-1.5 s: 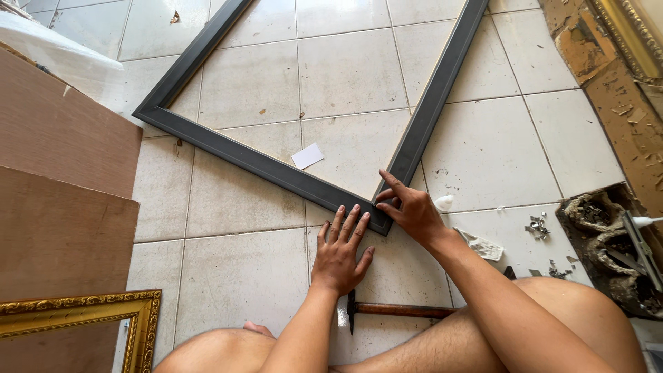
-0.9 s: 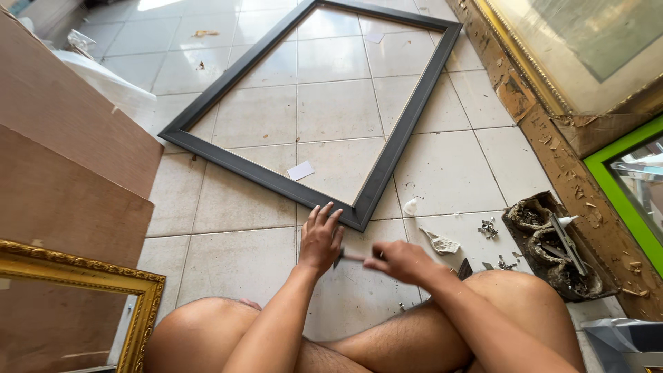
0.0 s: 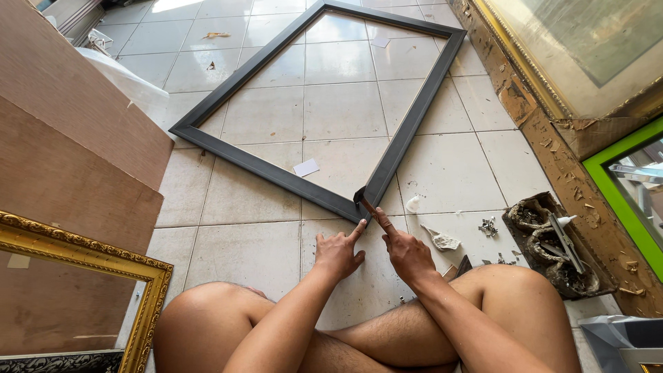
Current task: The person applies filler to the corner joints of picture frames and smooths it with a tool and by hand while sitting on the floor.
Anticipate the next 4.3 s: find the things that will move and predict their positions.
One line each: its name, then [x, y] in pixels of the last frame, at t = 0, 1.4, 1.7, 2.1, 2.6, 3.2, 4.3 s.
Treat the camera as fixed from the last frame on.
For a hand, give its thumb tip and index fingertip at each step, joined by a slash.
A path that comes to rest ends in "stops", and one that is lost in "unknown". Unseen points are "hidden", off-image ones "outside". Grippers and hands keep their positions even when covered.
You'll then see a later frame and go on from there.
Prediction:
hammer with wooden handle: [381, 220] [378, 221] [380, 221] [391, 264] [389, 275] stops
small metal V-nail: hidden hidden hidden hidden [483, 228] [457, 219] [360, 206]
left hand: [361, 254]/[365, 222] [360, 253]/[365, 222] [359, 256]/[363, 223] [343, 229]/[335, 210] [373, 258]/[365, 220] [365, 254]/[351, 217] [371, 267]/[353, 218]
right hand: [386, 236]/[376, 210] [384, 236]/[371, 211] [383, 234]/[380, 220] [397, 247]/[410, 267] [483, 233]/[482, 226] [458, 224]/[459, 222] [359, 208]/[359, 204]

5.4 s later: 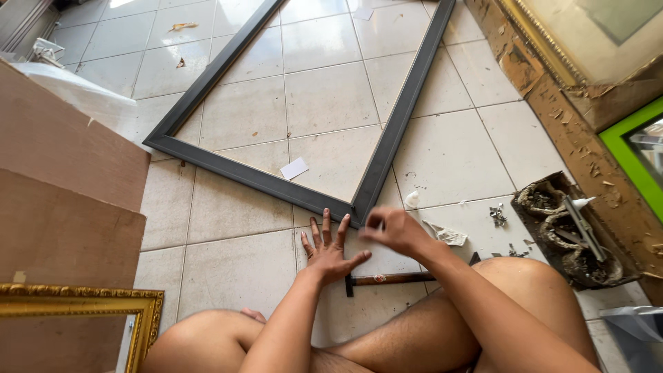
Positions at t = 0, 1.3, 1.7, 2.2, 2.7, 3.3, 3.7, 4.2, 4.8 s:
dark picture frame with gold trim: [306, 93] [306, 93] [306, 93] [306, 93] [306, 93] [306, 93] [310, 98] [312, 81] [288, 89]
hammer with wooden handle: [388, 279] [373, 221] [366, 233] [363, 239] [364, 240] [382, 230] [375, 281] [397, 214] [397, 214]
left hand: [371, 257]/[348, 217] [365, 258]/[362, 223] [365, 260]/[362, 224] [365, 260]/[362, 224] [365, 260]/[362, 224] [366, 255]/[360, 222] [368, 188]/[349, 174] [359, 184]/[349, 160] [221, 217]/[241, 175]
right hand: [358, 237]/[365, 236] [380, 226]/[370, 198] [378, 236]/[363, 210] [379, 240]/[363, 214] [379, 238]/[365, 211] [390, 226]/[391, 211] [382, 278]/[392, 274] [357, 251]/[361, 248] [413, 63]/[402, 93]

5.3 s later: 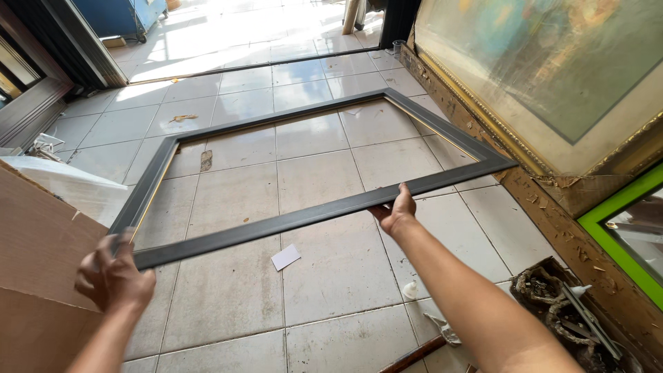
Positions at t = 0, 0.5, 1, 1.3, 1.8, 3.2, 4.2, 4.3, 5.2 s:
dark picture frame with gold trim: [300, 171] [311, 167] [308, 163] [292, 162] [276, 198] [287, 211] [280, 213] stops
small white glue bottle: [410, 291] [410, 291] [410, 291] [410, 291] [410, 291] [410, 291] [410, 291] [410, 291] [360, 320]
left hand: [145, 275]/[130, 230] [302, 219]/[278, 224] [285, 209]/[268, 212] [256, 201]/[238, 208] [280, 276]/[254, 272] [363, 359]/[328, 302] [364, 335]/[333, 317] stops
right hand: [401, 182]/[394, 186] [417, 211]/[404, 221] [516, 228]/[507, 230] [431, 248]/[421, 250] [354, 321]/[347, 318] [350, 306]/[363, 331] [393, 300]/[395, 310] [410, 307]/[434, 297] [356, 325]/[362, 317]

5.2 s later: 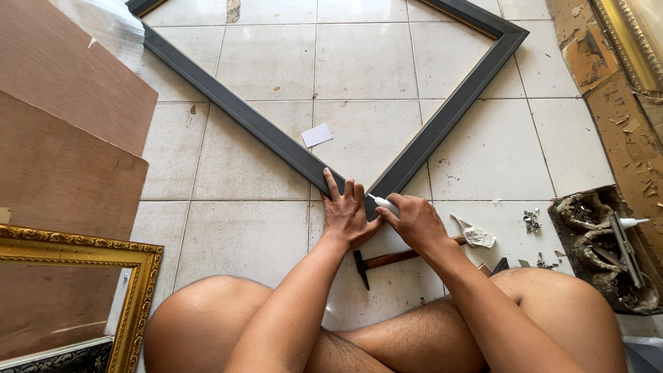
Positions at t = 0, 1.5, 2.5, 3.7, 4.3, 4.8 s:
small white glue bottle: [385, 205] [381, 209] [384, 218] [468, 184] [469, 190] [469, 190]
crumpled white rag: [477, 235] [477, 235] [477, 235] [477, 235] [386, 211] [361, 212]
left hand: [382, 218]/[359, 200] [375, 220]/[360, 199] [366, 244]/[358, 184] [360, 224]/[355, 180] [362, 225]/[357, 185] [361, 225]/[356, 189]
right hand: [381, 208]/[387, 203] [377, 213]/[384, 212] [380, 221]/[387, 221] [460, 188]/[466, 179] [393, 210]/[393, 202] [369, 214]/[372, 213]

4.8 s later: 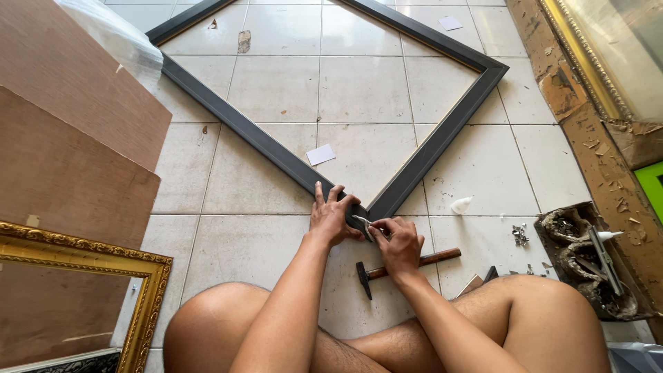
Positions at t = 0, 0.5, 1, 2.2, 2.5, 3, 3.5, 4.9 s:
dark picture frame with gold trim: [325, 98] [328, 98] [332, 97] [331, 99] [332, 98] [330, 102] [327, 93] outside
crumpled white rag: [364, 225] [389, 273] stops
left hand: [362, 238]/[358, 205] [345, 209]/[325, 196] [358, 216]/[341, 218] [358, 218]/[342, 221] [358, 219]/[342, 222] [356, 215]/[340, 232] [311, 176]/[316, 190] outside
right hand: [370, 228]/[373, 227] [400, 223]/[396, 244] [373, 214]/[384, 232] [374, 214]/[384, 233] [373, 214]/[384, 234] [382, 210]/[383, 243] [396, 215]/[390, 223] outside

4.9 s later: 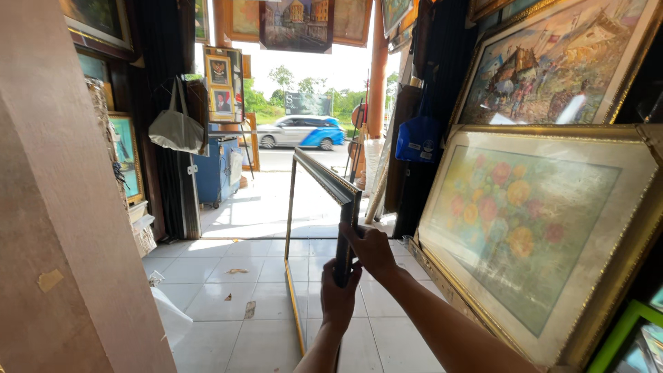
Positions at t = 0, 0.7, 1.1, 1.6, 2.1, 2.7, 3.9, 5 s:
dark picture frame with gold trim: [321, 249] [340, 339] [348, 358] [348, 359] [349, 322] [327, 265] [313, 354] [318, 355]
left hand: [359, 268]/[342, 260] outside/[362, 370] outside outside [435, 320]/[414, 347] [361, 166]/[342, 187] outside outside
right hand: [340, 225]/[347, 248] [427, 308]/[419, 300] outside/[433, 369] outside [446, 321]/[427, 321] [350, 241]/[360, 221] outside outside

